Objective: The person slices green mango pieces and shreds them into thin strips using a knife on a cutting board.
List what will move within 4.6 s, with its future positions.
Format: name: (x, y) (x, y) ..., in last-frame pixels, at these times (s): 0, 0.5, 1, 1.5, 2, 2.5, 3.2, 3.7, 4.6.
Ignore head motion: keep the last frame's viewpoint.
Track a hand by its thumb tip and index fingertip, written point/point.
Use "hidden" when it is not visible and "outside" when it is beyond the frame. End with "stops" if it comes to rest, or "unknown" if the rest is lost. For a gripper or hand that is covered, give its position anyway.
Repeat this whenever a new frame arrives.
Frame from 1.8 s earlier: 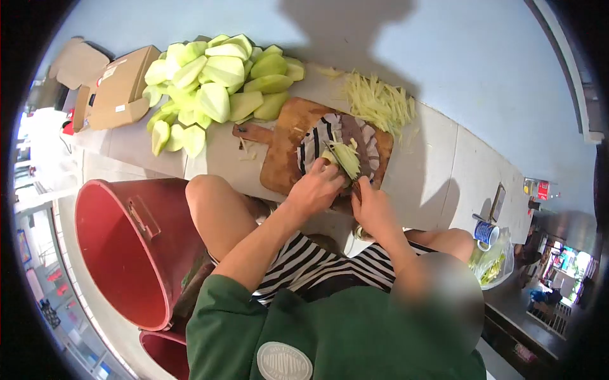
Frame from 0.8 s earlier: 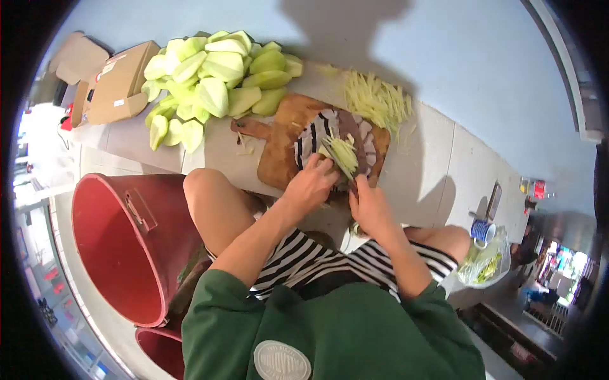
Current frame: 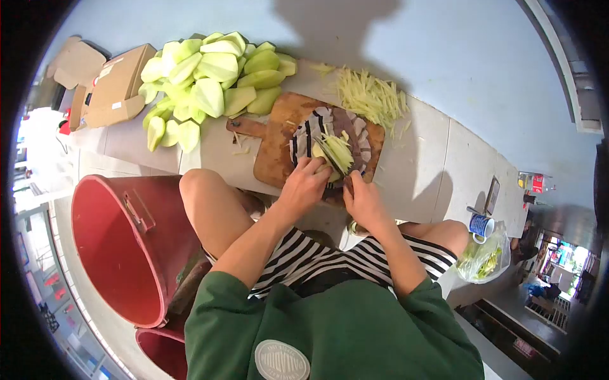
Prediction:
cleaver with wooden handle: (332, 159) (331, 160) (328, 161) (326, 161) (326, 162) (325, 164) (320, 166) stops
bunch of green mango slices and strips: (334, 153) (331, 153) (330, 155) (335, 158) (331, 160) (332, 163) stops
left hand: (325, 180)/(330, 170) (321, 179)/(326, 173) (320, 178)/(326, 170) (320, 178)/(326, 172) (320, 180)/(324, 175) (319, 179)/(323, 171) (315, 181)/(319, 175) (311, 184)/(316, 178) (309, 180)/(314, 176)
right hand: (345, 188)/(353, 183) (342, 193)/(350, 187) (340, 193)/(347, 187) (342, 192)/(350, 183) (338, 195)/(345, 189) (337, 195)/(345, 190) (333, 201)/(341, 195) (331, 202)/(339, 195) (328, 199)/(338, 194)

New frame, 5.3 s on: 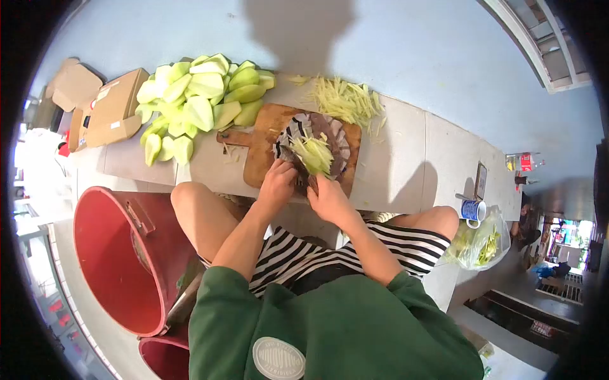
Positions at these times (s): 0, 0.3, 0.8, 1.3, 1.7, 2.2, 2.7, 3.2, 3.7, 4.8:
cleaver with wooden handle: (298, 163) (316, 141) (354, 138) (378, 146) (385, 137) (363, 104) (259, 144) (342, 94) (350, 99) (376, 123)
striped cloth: (311, 143) (311, 143) (308, 148) (326, 130) (316, 86) (242, 128) (215, 145) (226, 148) (296, 141) (320, 154)
bunch of green mango slices and strips: (313, 155) (313, 155) (320, 153) (348, 114) (367, 110) hidden hidden hidden hidden hidden
left hand: (292, 177)/(296, 172) (281, 168)/(275, 164) (291, 164)/(291, 167) (326, 130)/(326, 130) (308, 78)/(311, 77) (218, 131)/(228, 116) (191, 159)/(195, 136) (208, 158)/(211, 142) (271, 142)/(283, 125) (335, 107)/(366, 97)
right hand: (309, 185)/(317, 181) (327, 173)/(335, 168) (354, 170)/(360, 175) (373, 170)/(375, 176) (383, 161)/(380, 170) (360, 128)/(364, 134) (283, 165)/(295, 165) (353, 106)/(362, 110) (360, 114)/(366, 118) (388, 149)/(391, 139)

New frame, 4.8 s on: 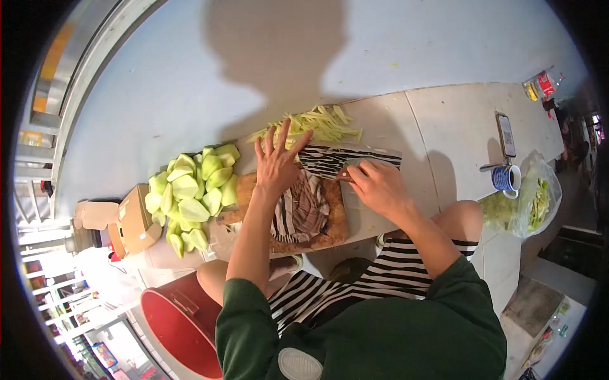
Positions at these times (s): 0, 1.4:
cleaver with wooden handle: (328, 162) (297, 214)
left hand: (287, 160)/(312, 133) (275, 225)/(255, 211)
right hand: (354, 183)/(354, 171) (321, 242)/(324, 226)

